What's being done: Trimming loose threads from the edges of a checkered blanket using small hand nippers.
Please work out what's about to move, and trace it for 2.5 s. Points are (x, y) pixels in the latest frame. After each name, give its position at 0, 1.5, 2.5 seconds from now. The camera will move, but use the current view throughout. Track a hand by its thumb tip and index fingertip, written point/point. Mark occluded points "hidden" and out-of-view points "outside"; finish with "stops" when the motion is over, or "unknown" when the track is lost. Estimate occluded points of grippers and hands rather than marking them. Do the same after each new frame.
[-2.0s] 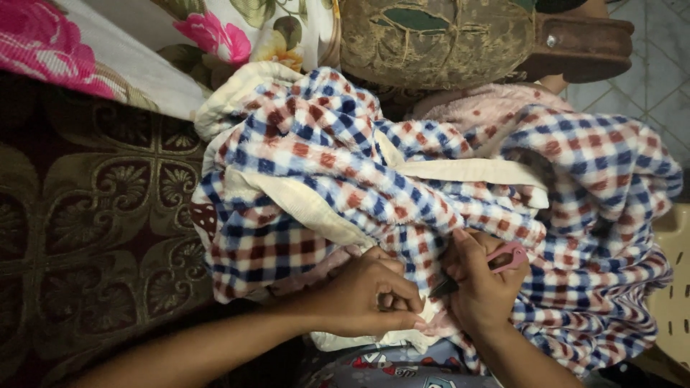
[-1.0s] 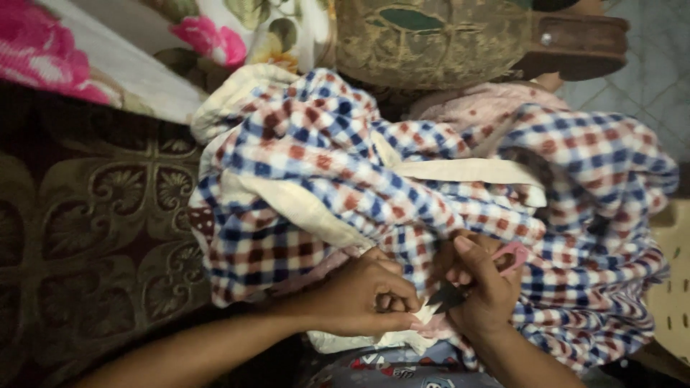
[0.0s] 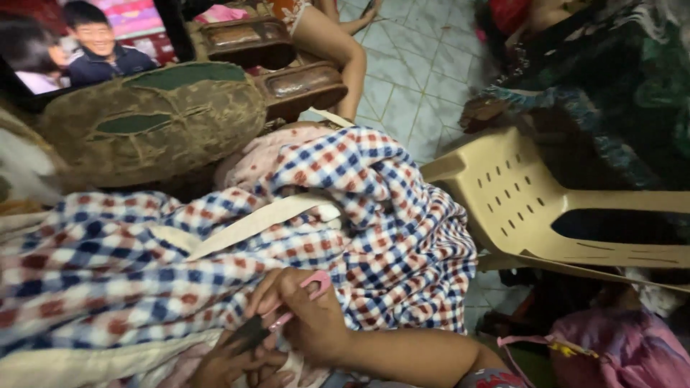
pink thread nippers: (282, 313) (295, 294) (291, 292)
checkered blanket with cream trim: (264, 259) (217, 283) (215, 281)
left hand: (281, 374)/(277, 350) outside outside
right hand: (290, 281)/(268, 309) (260, 302)/(290, 316) (262, 292)/(279, 305)

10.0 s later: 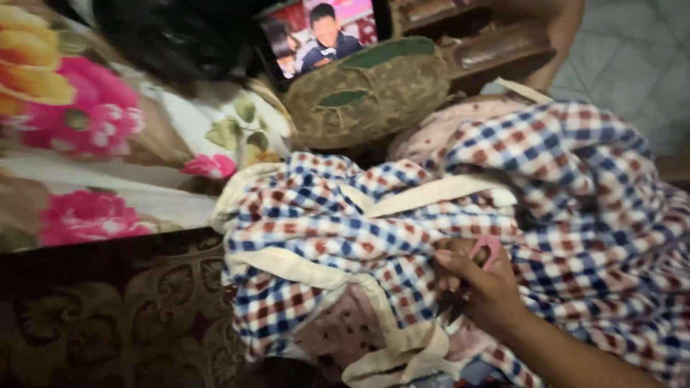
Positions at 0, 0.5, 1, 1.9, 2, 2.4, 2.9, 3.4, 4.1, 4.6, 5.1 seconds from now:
pink thread nippers: (475, 267) (477, 274) (470, 273) (448, 271) (448, 285) (473, 271) (463, 273) (463, 272) (465, 268) (461, 268) (459, 264)
checkered blanket with cream trim: (453, 237) (448, 237) (438, 241) (438, 244) (440, 241) stops
right hand: (446, 258)/(451, 280) (464, 246)/(463, 282) (494, 216)/(466, 267) (463, 240)/(441, 266) (463, 255)/(442, 280) (447, 256)/(460, 277) (427, 278)/(459, 290) (427, 278)/(459, 289) (429, 267)/(454, 290) (427, 270)/(452, 290) (425, 265)/(446, 287)

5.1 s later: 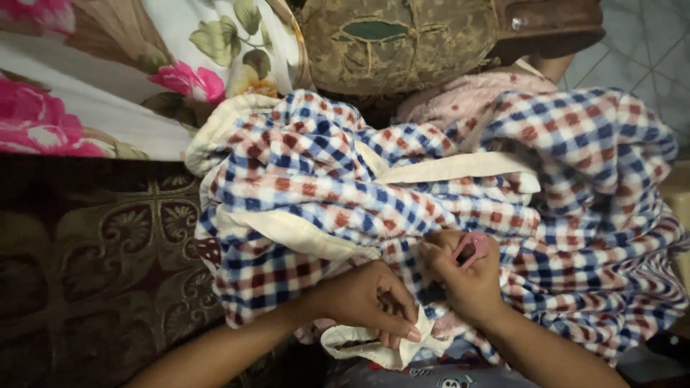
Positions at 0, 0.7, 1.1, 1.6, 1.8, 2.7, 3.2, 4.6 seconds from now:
pink thread nippers: (466, 255) (465, 256) (470, 266) (468, 270) (466, 270) (466, 264) (465, 264) (453, 260)
left hand: (410, 339)/(411, 341) (408, 344)/(408, 342) (408, 342)/(404, 341) (415, 332)/(389, 345) (413, 333)/(392, 345) (408, 339)/(390, 347) stops
right hand: (426, 251)/(448, 278) (425, 255)/(452, 280) (436, 255)/(457, 280) (446, 249)/(460, 276) (441, 250)/(458, 275) (426, 255)/(446, 279) (425, 255)/(449, 280) (415, 254)/(438, 280)

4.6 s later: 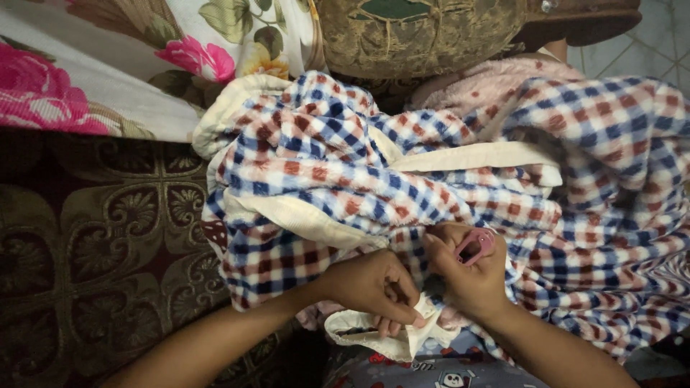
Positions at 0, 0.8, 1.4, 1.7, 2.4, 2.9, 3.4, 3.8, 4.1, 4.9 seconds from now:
pink thread nippers: (470, 251) (467, 249) (467, 246) (466, 248) (462, 245) (459, 247) (455, 245) (445, 250) (456, 241) (441, 245)
left hand: (415, 327)/(397, 333) (412, 327)/(396, 331) (414, 327)/(393, 333) (412, 329)/(393, 332) (406, 334)/(393, 335) (405, 337)/(388, 338) (400, 335)/(390, 337) (401, 337)/(385, 337) (399, 337)/(387, 336) (397, 340)/(381, 339)
right hand: (430, 243)/(453, 270) (427, 242)/(453, 269) (427, 239)/(448, 266) (428, 245)/(452, 271) (425, 242)/(449, 267) (421, 244)/(441, 271) (418, 244)/(440, 267) (413, 253)/(439, 275) (420, 234)/(439, 264) (408, 248)/(434, 268)

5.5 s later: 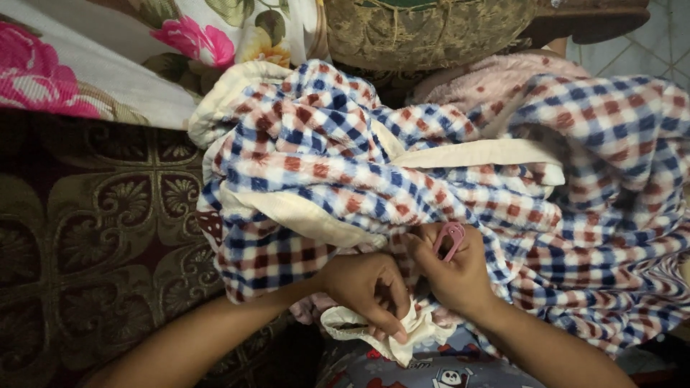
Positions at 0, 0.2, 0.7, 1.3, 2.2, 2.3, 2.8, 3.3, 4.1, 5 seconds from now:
pink thread nippers: (446, 246) (444, 248) (457, 246) (515, 340) (616, 358) (563, 324) outside (539, 279) (559, 281) (513, 322)
checkered blanket with cream trim: (442, 202) (442, 201) (446, 199) (462, 208) (524, 236) (512, 231) (507, 232) (512, 243) (502, 240) (500, 234)
left hand: (397, 342)/(385, 338) (396, 340)/(385, 339) (398, 338)/(384, 336) (412, 370)/(410, 368) (405, 345)/(414, 325) (384, 312)/(382, 302) (448, 342)/(543, 344) outside/(483, 384) outside (465, 382)/(453, 367)
right hand: (411, 246)/(438, 270) (409, 249)/(433, 272) (415, 249)/(443, 268) (484, 297)/(504, 299) (600, 343)/(594, 317) (558, 296)/(560, 290) (616, 382)/outside (617, 222)/(535, 274) (649, 245)/(546, 272) (575, 264)/(493, 329)

